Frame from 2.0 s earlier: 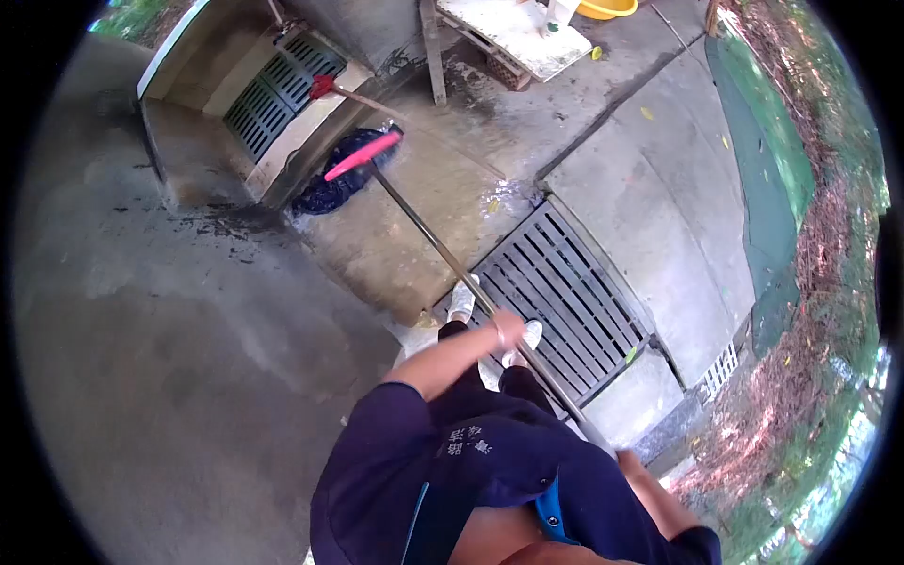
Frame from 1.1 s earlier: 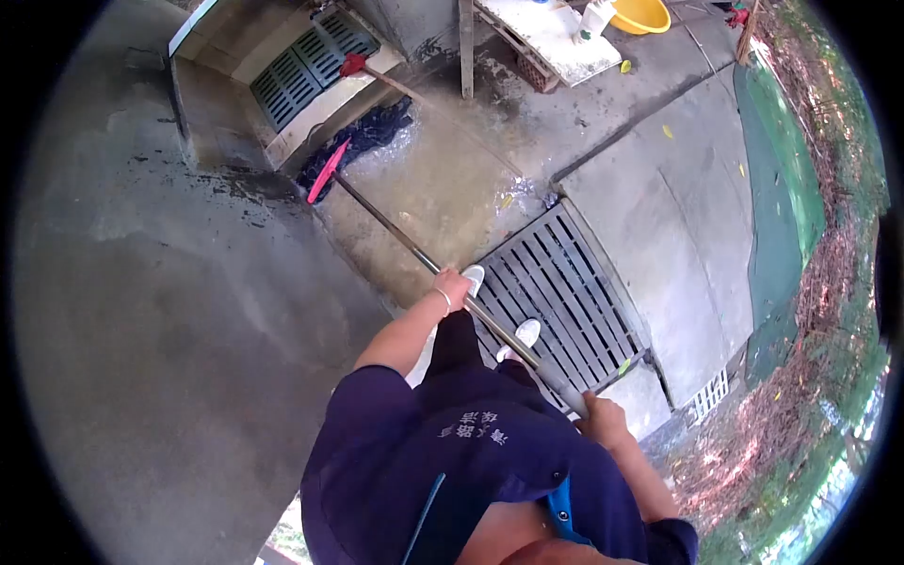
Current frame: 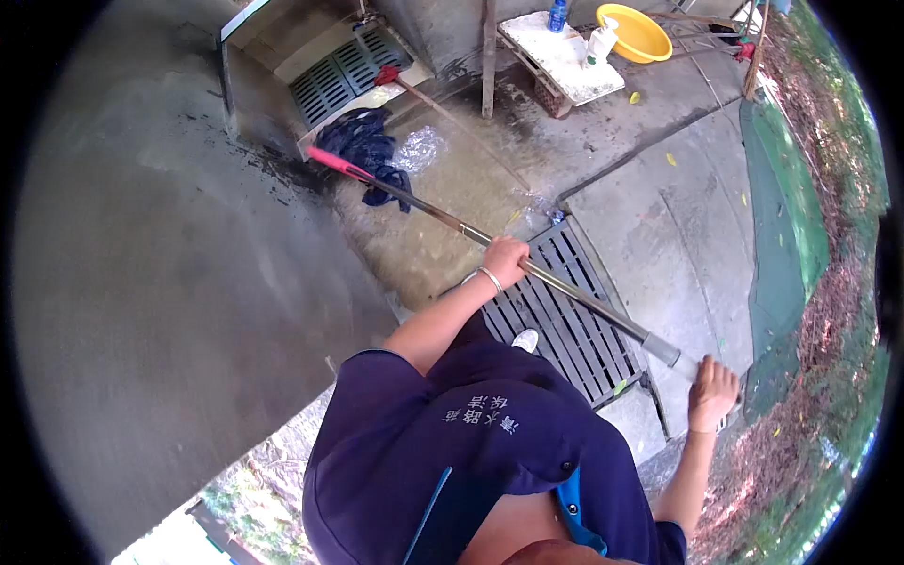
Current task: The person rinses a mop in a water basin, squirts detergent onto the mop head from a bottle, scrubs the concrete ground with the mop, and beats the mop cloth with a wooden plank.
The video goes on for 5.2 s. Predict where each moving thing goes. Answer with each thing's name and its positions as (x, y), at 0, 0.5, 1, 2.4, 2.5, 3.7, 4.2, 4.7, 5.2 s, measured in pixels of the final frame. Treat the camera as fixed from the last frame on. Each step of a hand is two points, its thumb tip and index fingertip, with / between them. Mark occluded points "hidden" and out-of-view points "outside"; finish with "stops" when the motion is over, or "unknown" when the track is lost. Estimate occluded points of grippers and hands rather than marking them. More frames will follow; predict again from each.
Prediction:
blue cloth mop with pink clamp and metal handle: (445, 218) (500, 284) (432, 247) (458, 180) (461, 149) (280, 55) (301, 79) (310, 75) (288, 78)
small red mop with wooden handle: (455, 123) (455, 123) (455, 123) (455, 123) (455, 123) (455, 123) (455, 123) (454, 110) (392, 37)
left hand: (524, 264)/(521, 261) (572, 340)/(565, 328) (504, 324)/(501, 313) (529, 218)/(532, 207) (526, 153)/(524, 147) (226, 7)/(226, 10) (179, 52)/(173, 57) (216, 18)/(222, 20) (207, 26)/(203, 36)
right hand: (706, 370)/(710, 359) (755, 442)/(762, 435) (649, 451)/(654, 447) (626, 281)/(630, 259) (604, 156)/(600, 116) (479, 109)/(485, 105) (432, 108)/(448, 101) (448, 106)/(451, 104) (384, 22)/(385, 22)

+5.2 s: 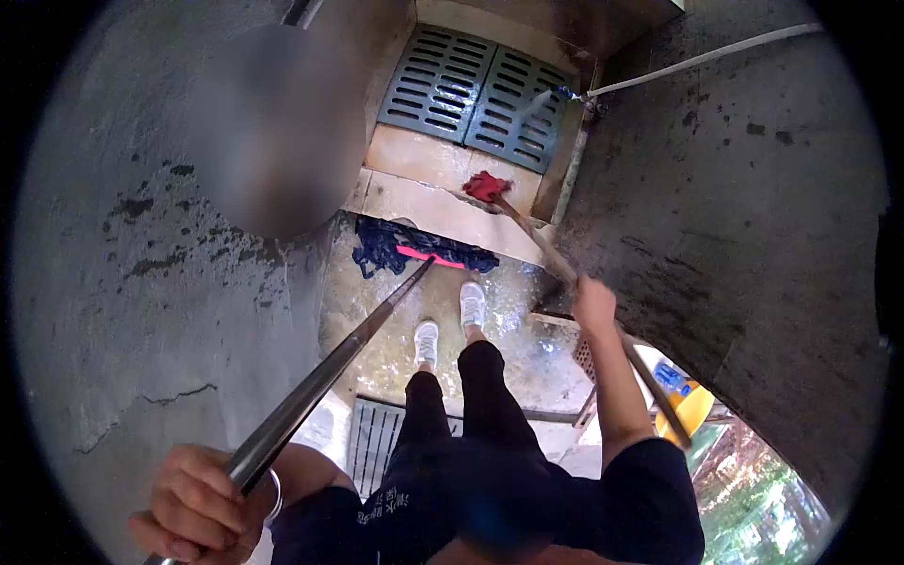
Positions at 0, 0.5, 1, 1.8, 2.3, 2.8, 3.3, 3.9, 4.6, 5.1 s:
blue cloth mop with pink clamp and metal handle: (367, 328) (375, 331) (382, 356) (421, 477) (432, 539) (440, 531) stops
small red mop with wooden handle: (565, 268) (586, 209) (571, 221) stops
white detergent pump bottle: (641, 443) (641, 443) (641, 443) (641, 443) (631, 459) (515, 556) outside (468, 545) (425, 545) outside
left hand: outside/(188, 546) outside outside/(248, 554) outside outside outside outside outside/(451, 557) outside/(435, 559) (445, 547)/(419, 531)
right hand: (583, 293)/(583, 286) (553, 204)/(556, 200) (500, 433)/(506, 420) (651, 472)/(669, 465) (636, 481)/(651, 472) outside outside outside outside outside

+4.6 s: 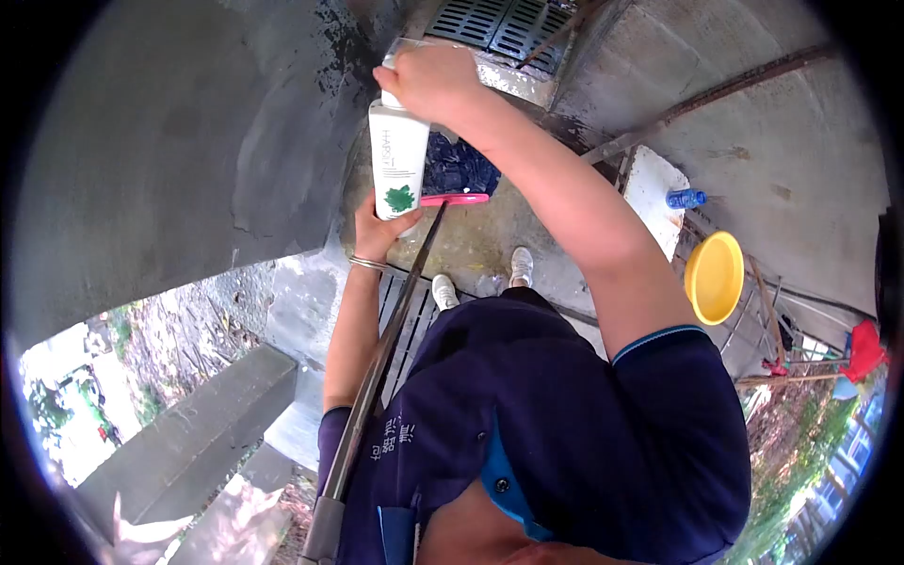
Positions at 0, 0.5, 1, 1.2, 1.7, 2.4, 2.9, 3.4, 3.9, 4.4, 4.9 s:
blue cloth mop with pink clamp and metal handle: (411, 282) (411, 282) (460, 228) (442, 221) (386, 175) (353, 232) (372, 292) (345, 240) (345, 194) (383, 280) (403, 343)
white detergent pump bottle: (398, 155) (427, 141) (629, 211) (650, 235) (640, 239) stops
left hand: (421, 213)/(404, 192) (422, 205)/(396, 173) (428, 289)/(421, 292) (389, 253)/(392, 271) (434, 162)/(426, 171) (456, 227)/(440, 225) (466, 296)/(441, 290) (425, 248)/(403, 246) (425, 239)/(406, 225) (420, 311)/(416, 305) (374, 436)/(382, 422)
right hand: (379, 74)/(412, 82) (432, 108)/(452, 89) (632, 206)/(647, 204) (667, 227)/(679, 231) (673, 212)/(695, 186) (316, 538)/(351, 536) outside (323, 500)/(328, 490) (214, 427)/(235, 448) (314, 551)/outside (352, 563)/(360, 564)

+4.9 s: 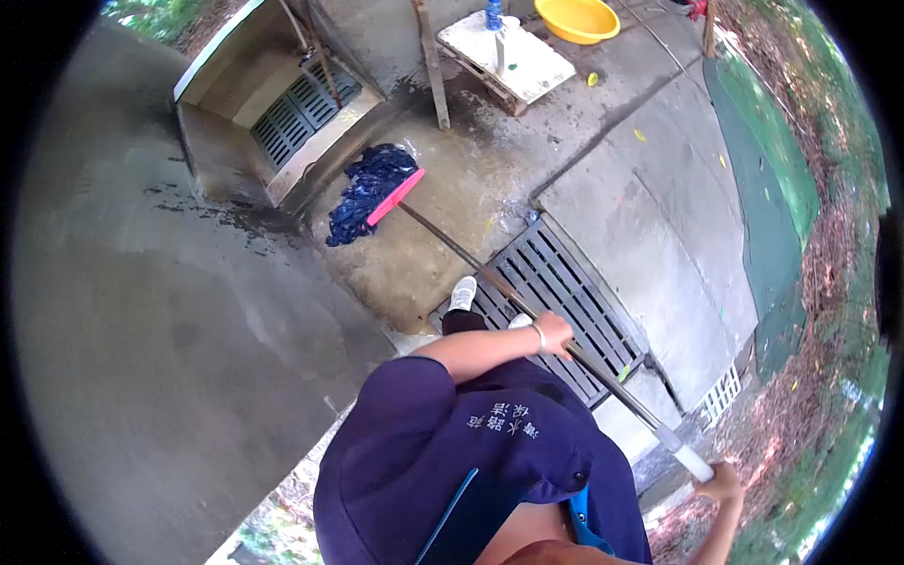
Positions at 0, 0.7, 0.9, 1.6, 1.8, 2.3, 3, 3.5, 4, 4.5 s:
blue cloth mop with pink clamp and metal handle: (484, 270) (445, 257) (456, 262) (439, 260) (399, 236) (480, 274) (469, 260) (467, 250) (441, 209) (456, 242)
left hand: (566, 362)/(556, 343) (503, 333)/(496, 318) (509, 343)/(502, 327) (487, 300)/(480, 292) (423, 271)/(420, 267) (554, 369)/(549, 354) (533, 350)/(525, 334) (489, 306)/(483, 296) (447, 251)/(446, 249) (504, 296)/(500, 290)
right hand: (698, 487)/(704, 480) (638, 466)/(640, 454) (628, 493)/(634, 480) (693, 389)/(689, 381) (595, 359)/(593, 353) (682, 505)/(688, 498) (671, 480)/(672, 473) (629, 441)/(632, 432) (572, 405)/(571, 393) (688, 411)/(686, 405)

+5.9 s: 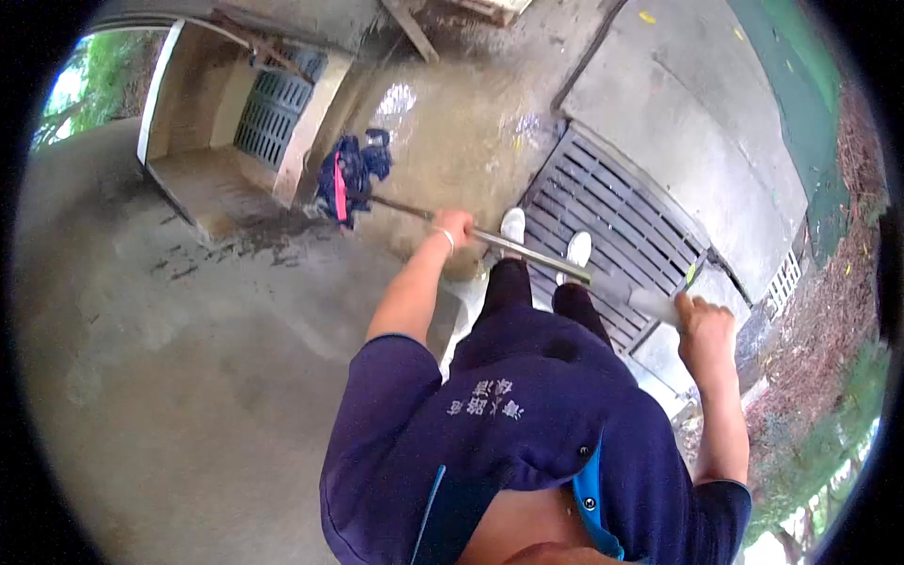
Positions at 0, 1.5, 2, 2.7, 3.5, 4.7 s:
blue cloth mop with pink clamp and metal handle: (432, 218) (587, 269) (518, 260) (574, 235) (573, 207) (502, 157)
left hand: (470, 237)/(465, 231) (616, 270)/(615, 259) (578, 301)/(571, 290) (626, 309)/(624, 300) (607, 251)/(602, 246) (588, 215)/(579, 207)
right hand: (695, 321)/(687, 310) (819, 369)/(821, 369) (728, 390)/(737, 382) (731, 455)/(741, 447) (755, 390)/(757, 382) (802, 405)/(821, 371)

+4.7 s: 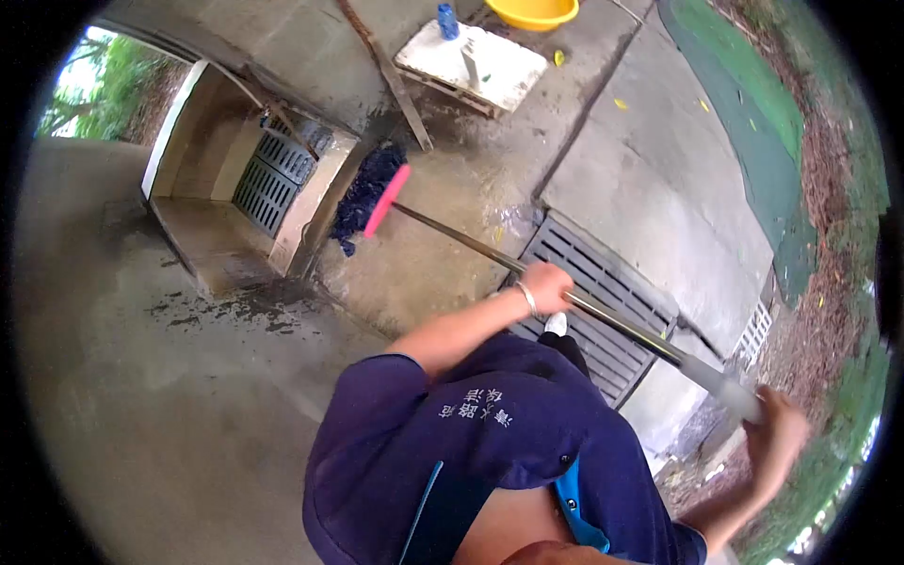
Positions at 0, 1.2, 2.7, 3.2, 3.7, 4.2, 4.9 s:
blue cloth mop with pink clamp and metal handle: (501, 258) (309, 174) (235, 168) (242, 168) (330, 200) (389, 173) (727, 415)
wooden plank: (405, 106) (405, 106) (411, 102) (439, 126) (522, 214) (580, 390) (563, 455)
left hand: (566, 301)/(558, 295) (267, 160)/(276, 172) (227, 154)/(238, 164) (236, 148)/(249, 153) (333, 182)/(336, 191) (416, 131)/(396, 146) (789, 400)/(774, 398)
right hand: (753, 419)/(765, 390) outside (385, 61)/(379, 61) (437, 95)/(437, 91) (547, 250)/(556, 245) (563, 438)/(558, 437) (567, 511)/(567, 509)

